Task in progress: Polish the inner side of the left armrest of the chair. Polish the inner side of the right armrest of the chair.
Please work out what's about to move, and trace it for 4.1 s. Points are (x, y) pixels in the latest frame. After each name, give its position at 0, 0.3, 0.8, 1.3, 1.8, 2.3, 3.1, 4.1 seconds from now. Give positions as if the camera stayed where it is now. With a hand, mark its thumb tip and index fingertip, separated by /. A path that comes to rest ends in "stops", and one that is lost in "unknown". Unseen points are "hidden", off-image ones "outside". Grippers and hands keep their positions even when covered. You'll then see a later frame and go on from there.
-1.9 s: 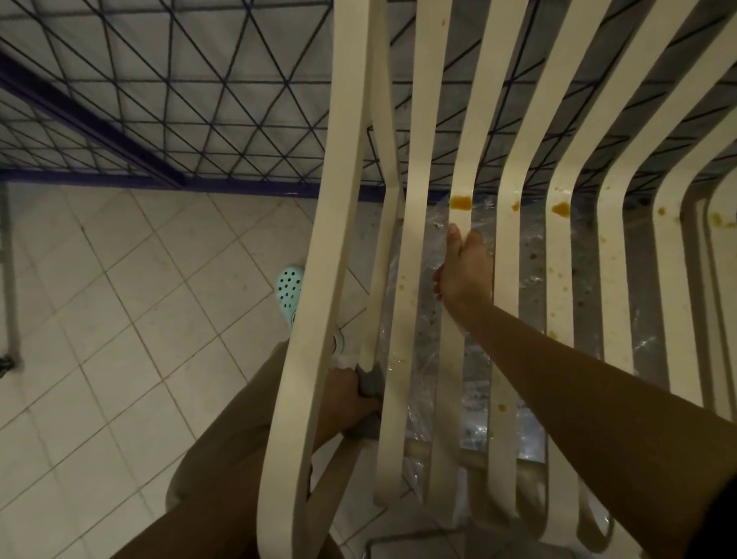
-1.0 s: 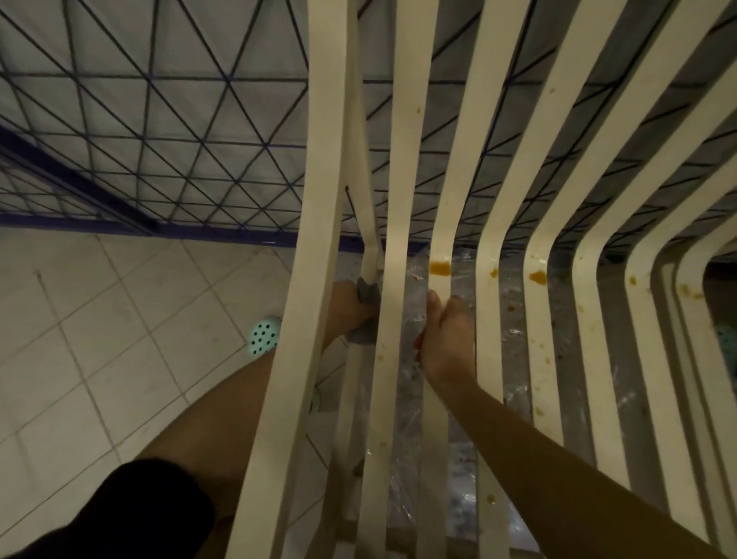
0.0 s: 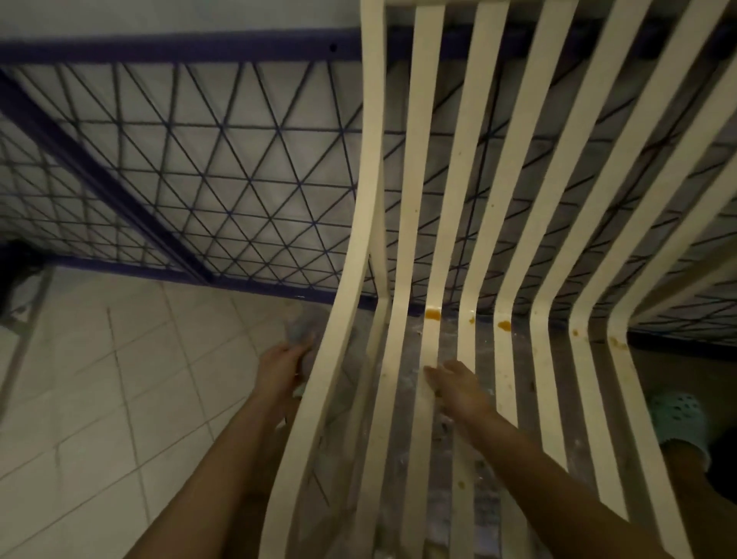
gray cleaning cloth: (304, 337) (267, 348) (488, 519) outside outside outside outside outside
left hand: (308, 345)/(310, 348) (247, 323)/(262, 309) (456, 471)/(469, 460) outside/(521, 550) outside/(514, 534) (497, 544)/(494, 550) outside/(469, 513) (671, 508)/(681, 496)
right hand: (428, 363)/(428, 363) (472, 438)/(456, 446) (531, 548)/(514, 515) (609, 549)/(582, 523) (655, 555)/(617, 540) (643, 541)/(594, 506) outside outside

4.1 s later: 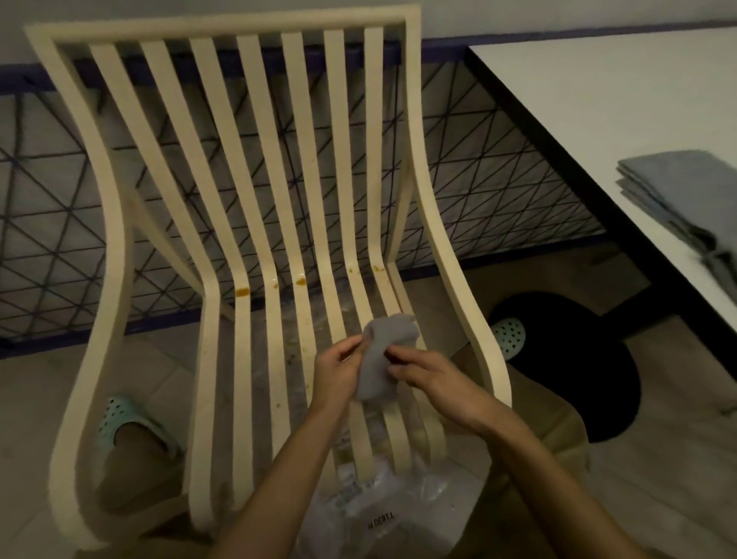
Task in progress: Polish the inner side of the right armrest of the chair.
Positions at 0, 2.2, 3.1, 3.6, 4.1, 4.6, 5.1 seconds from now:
gray cleaning cloth: (382, 356) (397, 289) (426, 361) (432, 377) (440, 395) (423, 348) (404, 303)
left hand: (367, 343)/(372, 334) (405, 328)/(411, 334) (416, 334)/(418, 312) (415, 347)/(416, 322) (415, 343)/(416, 326) (407, 329)/(409, 311) (403, 334)/(405, 323)
right hand: (390, 366)/(371, 349) (392, 269)/(394, 276) (417, 349)/(419, 351) unknown

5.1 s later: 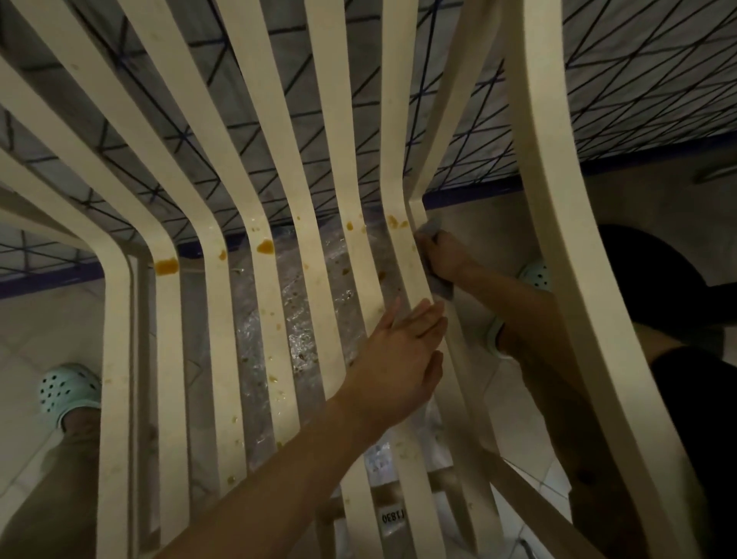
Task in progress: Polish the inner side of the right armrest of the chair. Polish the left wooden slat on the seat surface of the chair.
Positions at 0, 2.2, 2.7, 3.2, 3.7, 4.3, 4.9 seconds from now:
gray cleaning cloth: (433, 265) hidden outside outside outside outside outside
left hand: (438, 351)/(440, 321) (409, 376)/(429, 337) outside outside outside outside outside

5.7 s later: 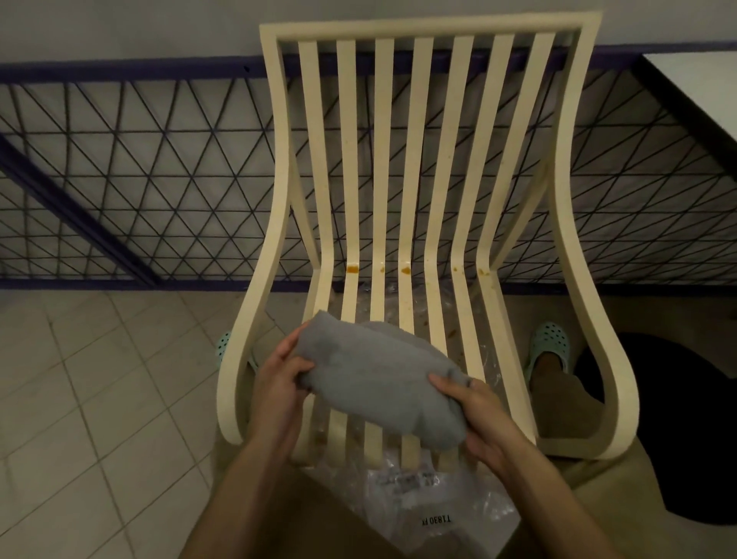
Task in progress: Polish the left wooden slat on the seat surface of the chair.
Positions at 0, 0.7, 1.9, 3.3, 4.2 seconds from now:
gray cleaning cloth: (380, 378) (415, 409) (316, 373) (317, 332) (320, 326)
left hand: (314, 361)/(312, 323) (374, 402)/(377, 385) (317, 395)/(314, 394) (321, 336)/(309, 346) (322, 327)/(311, 336)
right hand: (430, 378)/(425, 371) (424, 398)/(415, 383) (378, 409)/(377, 395) (355, 412)/(355, 414) (427, 313)/(437, 311)

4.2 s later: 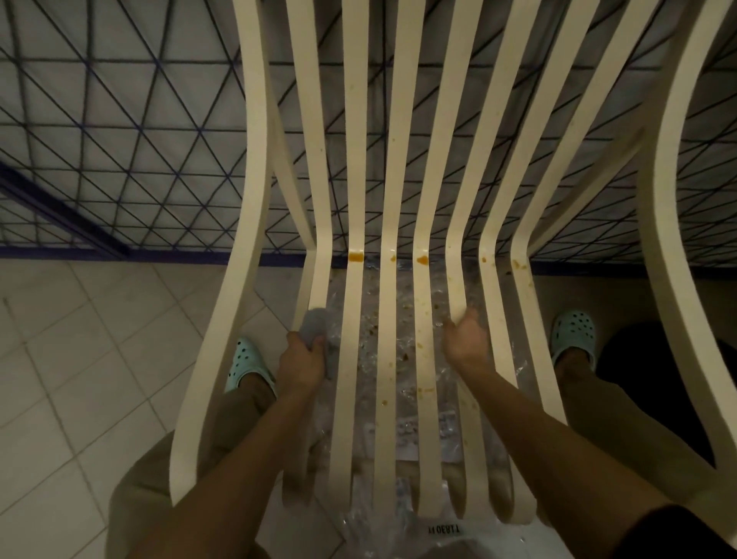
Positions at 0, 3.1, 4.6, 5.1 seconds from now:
gray cleaning cloth: (316, 332) (290, 373) (305, 331) (296, 454)
left hand: (317, 335)/(304, 343) (291, 402)/(293, 397) (273, 359)/(280, 360) unknown
right hand: (448, 319)/(459, 315) (269, 398)/(293, 346) (318, 347)/(302, 314) (278, 477)/(258, 481)

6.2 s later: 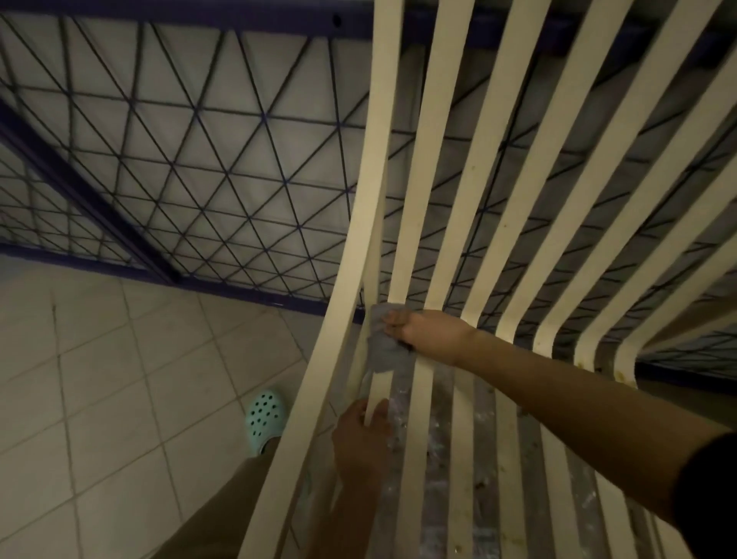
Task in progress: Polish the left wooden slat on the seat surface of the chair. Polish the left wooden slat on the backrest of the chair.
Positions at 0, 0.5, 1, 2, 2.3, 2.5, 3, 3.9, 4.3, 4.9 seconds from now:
gray cleaning cloth: (388, 337) (418, 250) (455, 82) (427, 174) (420, 196) (416, 209) (408, 244) (412, 233) (404, 263) (445, 54)
left hand: (387, 401)/(388, 417) (386, 404)/(387, 411) (368, 380)/(357, 378) unknown
right hand: (397, 335)/(377, 328) (426, 245)/(404, 239) (517, 79)/(451, 66) unknown

